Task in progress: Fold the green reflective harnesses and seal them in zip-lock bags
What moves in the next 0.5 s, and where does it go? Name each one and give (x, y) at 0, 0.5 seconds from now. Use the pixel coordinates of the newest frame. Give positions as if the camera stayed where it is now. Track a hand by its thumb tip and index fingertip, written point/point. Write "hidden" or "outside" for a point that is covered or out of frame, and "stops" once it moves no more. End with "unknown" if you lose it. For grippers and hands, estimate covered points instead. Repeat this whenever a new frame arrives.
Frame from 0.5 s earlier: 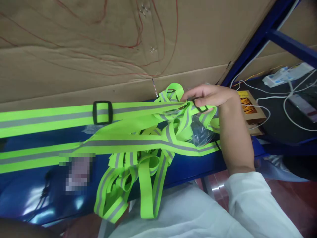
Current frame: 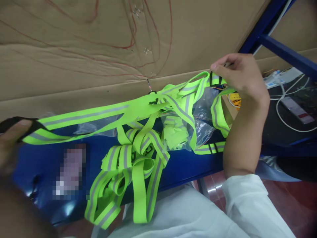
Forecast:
green reflective harness with black buckle: (149, 106) (156, 115)

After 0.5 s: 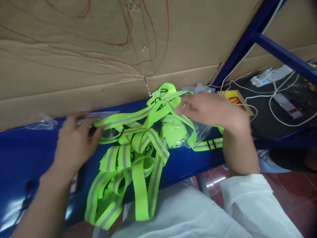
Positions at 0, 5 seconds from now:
green reflective harness with black buckle: (154, 114) (143, 145)

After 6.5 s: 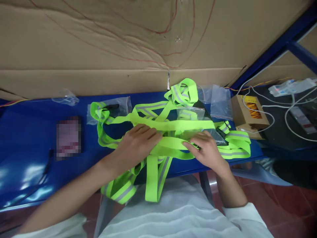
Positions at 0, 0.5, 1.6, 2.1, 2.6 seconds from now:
green reflective harness with black buckle: (166, 136) (166, 136) (168, 137) (171, 134) (175, 132)
left hand: (156, 138)/(157, 143) (147, 142)/(150, 149) (169, 146)/(179, 145) (157, 126)/(158, 131) (164, 140)/(177, 140)
right hand: (184, 143)/(192, 150) (195, 135)/(205, 145) (189, 167)/(188, 163) (194, 155)/(189, 158) (187, 164)/(188, 163)

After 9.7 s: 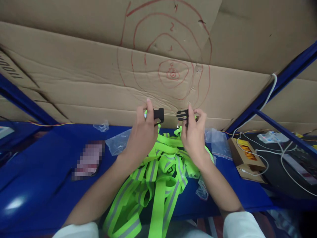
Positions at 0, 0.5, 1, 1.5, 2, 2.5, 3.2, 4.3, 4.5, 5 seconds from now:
green reflective harness with black buckle: (169, 144) (169, 143) (170, 141) (169, 135) (170, 140) (175, 140) (171, 133) (173, 136) (176, 132) (173, 129)
left hand: (156, 124)/(154, 100) (160, 128)/(159, 104) (157, 126)/(155, 104) (166, 127)/(161, 98) (169, 122)/(165, 111) (171, 143)/(174, 111) (165, 135)/(158, 115) (171, 125)/(163, 107) (178, 134)/(168, 107) (179, 135)/(176, 130)
right hand: (185, 122)/(185, 104) (181, 125)/(179, 106) (184, 124)/(184, 104) (169, 136)/(176, 105) (168, 142)/(165, 122) (177, 140)/(179, 105) (178, 133)/(179, 121) (171, 131)/(169, 131) (178, 124)/(177, 122) (176, 130)/(181, 108)

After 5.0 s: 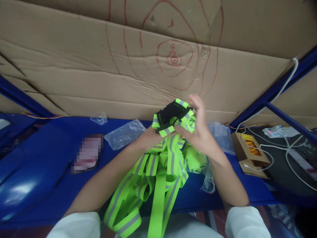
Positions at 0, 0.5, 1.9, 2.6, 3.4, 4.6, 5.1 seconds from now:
green reflective harness with black buckle: (174, 124) (180, 133) (180, 135) (180, 128) (176, 129) (178, 128) (180, 123)
left hand: (181, 130)/(177, 125) (191, 153)/(188, 146) (183, 148)/(186, 139) (185, 152)/(187, 143) (177, 146)/(183, 138) (178, 155)/(183, 146) (181, 145)/(183, 132)
right hand: (177, 125)/(183, 100) (182, 121)/(186, 128) (181, 115)/(177, 117) (176, 125)/(176, 121) (179, 119)/(178, 109) (175, 123)/(180, 113) (181, 113)/(184, 115)

